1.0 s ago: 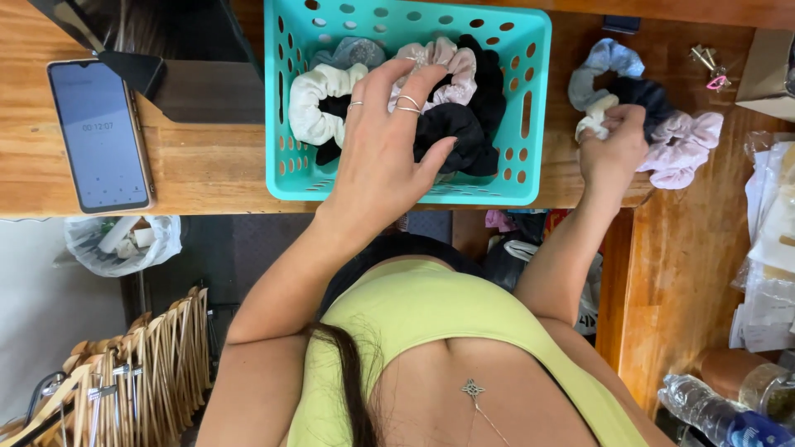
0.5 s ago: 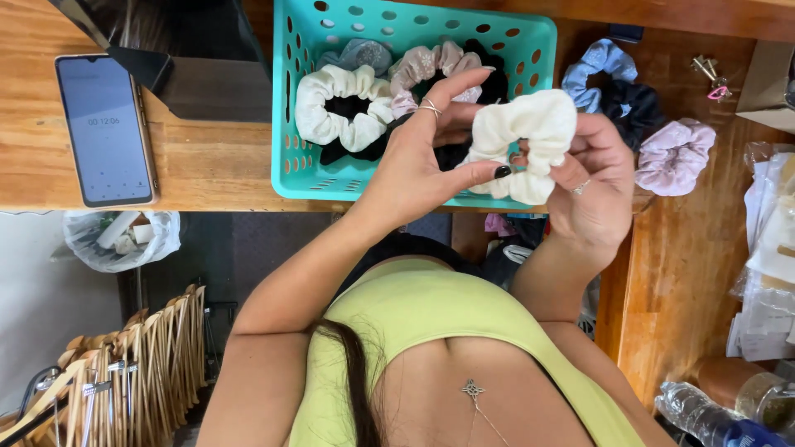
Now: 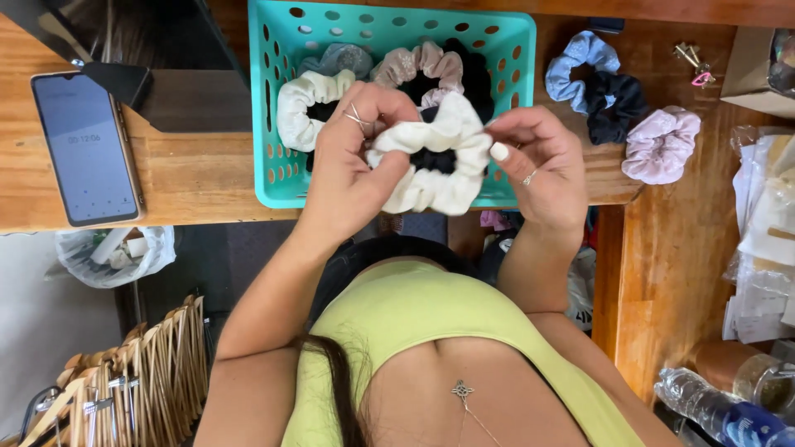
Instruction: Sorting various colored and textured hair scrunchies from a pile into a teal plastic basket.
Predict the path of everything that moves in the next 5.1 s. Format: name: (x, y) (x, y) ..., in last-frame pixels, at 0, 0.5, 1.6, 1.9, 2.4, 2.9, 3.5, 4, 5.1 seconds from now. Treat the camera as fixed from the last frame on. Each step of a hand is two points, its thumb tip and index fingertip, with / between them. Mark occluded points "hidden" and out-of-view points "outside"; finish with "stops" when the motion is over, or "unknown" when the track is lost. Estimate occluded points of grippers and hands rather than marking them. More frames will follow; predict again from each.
white scrunchie: (431, 156) (310, 121) stops
light blue scrunchie: (580, 68) (582, 66) (412, 59) (384, 50) (377, 49) stops
black scrunchie: (615, 107) (615, 107) (615, 107) (589, 106) (539, 120) (483, 113) (478, 57) stops
pale pink scrunchie: (661, 144) (661, 144) (661, 144) (661, 144) (661, 144) (661, 144) (666, 138) (712, 92) (401, 148)
left hand: (394, 155)/(412, 133) (341, 119)/(317, 55) (383, 72)/(409, 59) (349, 61)/(346, 27) (441, 146)/(424, 51) (447, 145)/(448, 88) (437, 149)/(426, 88) (443, 147)/(427, 82) (354, 119)/(325, 71)
right hand: (494, 149)/(497, 126) (554, 101)/(582, 75) (555, 81)/(571, 64) (564, 128)/(589, 109) (543, 137)/(560, 115) (528, 108)/(542, 88) (632, 131)/(660, 113) (682, 125)/(724, 93) (653, 126)/(683, 118)

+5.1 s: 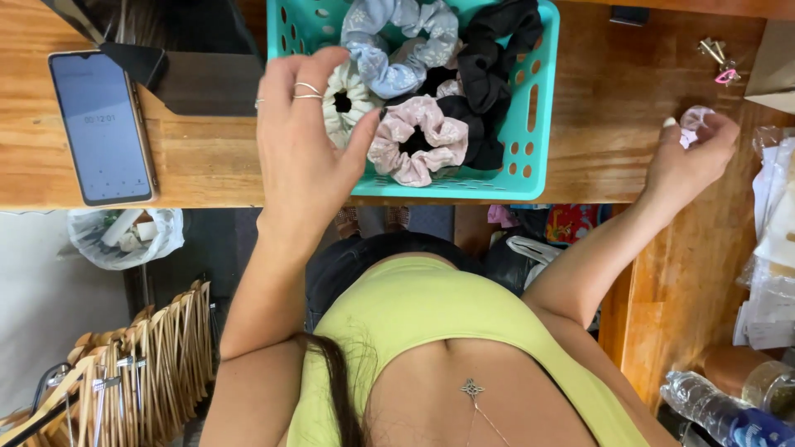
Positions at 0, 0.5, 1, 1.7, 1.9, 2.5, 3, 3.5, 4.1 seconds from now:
pale pink scrunchie: (417, 139) (417, 139) (417, 139) (417, 139) (417, 139) (398, 131) (476, 167) (626, 94) (591, 61)
pale pink scrunchie: (696, 124) (659, 127) (504, 155) (500, 148) (480, 149) stops
left hand: (370, 108)/(343, 58) (387, 99)/(378, 67) (479, 155)/(478, 76) (483, 151)/(483, 78) (417, 115)/(403, 70) (361, 127)/(352, 100) (450, 202)/(438, 210) (469, 144)/(468, 80) (432, 124)/(444, 118)
right hand: (673, 125)/(705, 116) (672, 141)/(678, 124) (563, 150)/(552, 129) (532, 144)/(533, 119) (544, 121)/(549, 101) (497, 136)/(496, 117) (512, 171)/(509, 134) (668, 95)/(691, 90) (621, 75)/(651, 45)

